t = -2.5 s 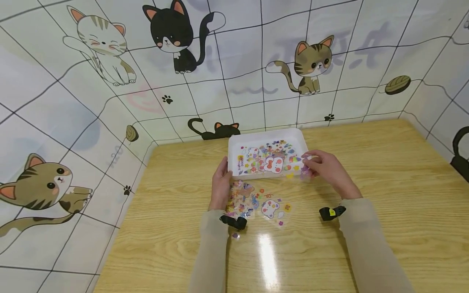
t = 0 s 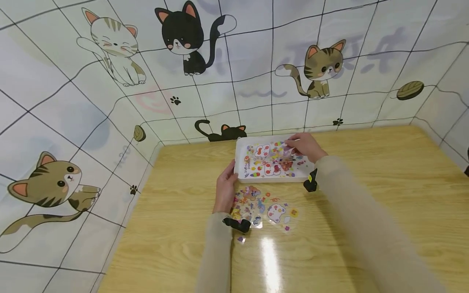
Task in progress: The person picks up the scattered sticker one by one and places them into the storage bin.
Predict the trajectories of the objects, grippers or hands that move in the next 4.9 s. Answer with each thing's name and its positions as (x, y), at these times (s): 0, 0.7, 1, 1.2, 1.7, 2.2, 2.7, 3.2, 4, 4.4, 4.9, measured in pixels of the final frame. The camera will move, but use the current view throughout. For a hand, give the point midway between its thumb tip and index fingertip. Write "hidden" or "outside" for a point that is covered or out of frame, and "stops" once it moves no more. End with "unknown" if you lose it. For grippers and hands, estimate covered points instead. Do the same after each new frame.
right hand: (290, 142) (288, 140) (289, 141) (290, 141) (291, 147) (291, 150) (291, 149) (292, 149) (293, 150) (295, 154) (299, 159)

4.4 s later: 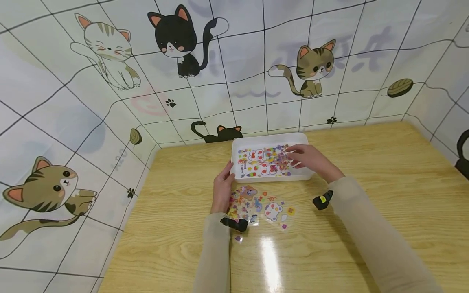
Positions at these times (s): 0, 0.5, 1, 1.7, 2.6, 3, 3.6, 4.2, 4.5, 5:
right hand: (290, 153) (293, 158) (295, 164) (290, 181) (289, 196) (289, 202) (288, 209) stops

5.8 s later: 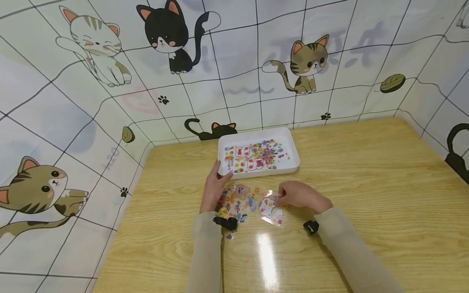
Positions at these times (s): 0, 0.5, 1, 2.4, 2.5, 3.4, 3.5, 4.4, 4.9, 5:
bear and rabbit sticker sheet: (259, 203) (262, 200) (266, 195) (278, 192) (279, 191) (278, 181) (277, 177) (276, 161) (271, 154) (270, 152)
right hand: (282, 202) (283, 194) (285, 185) (294, 177) (296, 176) (298, 169) (299, 167) (299, 156) (295, 148) (294, 147)

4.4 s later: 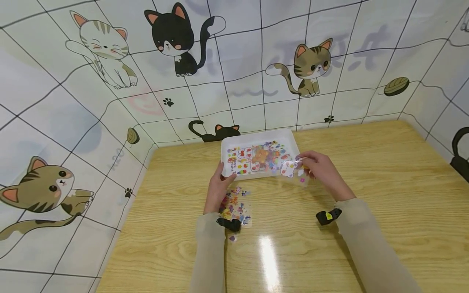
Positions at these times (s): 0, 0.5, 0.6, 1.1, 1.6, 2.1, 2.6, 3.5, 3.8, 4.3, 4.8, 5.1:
bear and rabbit sticker sheet: (279, 163) (275, 156) (273, 154) (272, 149) (271, 148) (271, 149) (269, 151) (267, 152) (266, 152) (268, 154) stops
right hand: (303, 158) (298, 150) (297, 149) (294, 148) (291, 143) (288, 146) (288, 150) (288, 151) (288, 151) (290, 152) stops

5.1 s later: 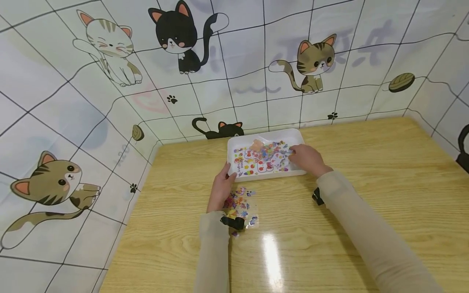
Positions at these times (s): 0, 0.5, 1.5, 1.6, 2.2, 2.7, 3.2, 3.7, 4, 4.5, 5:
right hand: (294, 153) (290, 153) (287, 157) (286, 158) (286, 158) (282, 161) (266, 177) (251, 193) (249, 196) (250, 203) (254, 203)

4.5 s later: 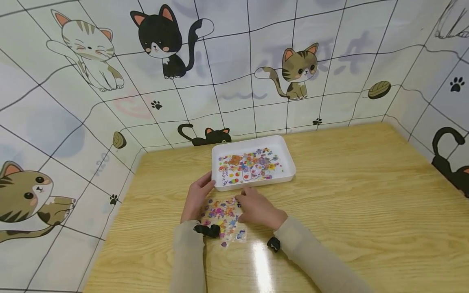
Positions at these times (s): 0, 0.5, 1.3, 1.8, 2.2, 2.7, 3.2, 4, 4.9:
clear sticker sheet with yellow and blue cartoons: (226, 219) (227, 218) (230, 214) (231, 212) (232, 206) (238, 189) (247, 168) (261, 157) (265, 156)
right hand: (239, 210) (242, 210) (243, 199) (247, 195) (250, 190) (258, 177) (272, 162) (284, 157) (284, 159)

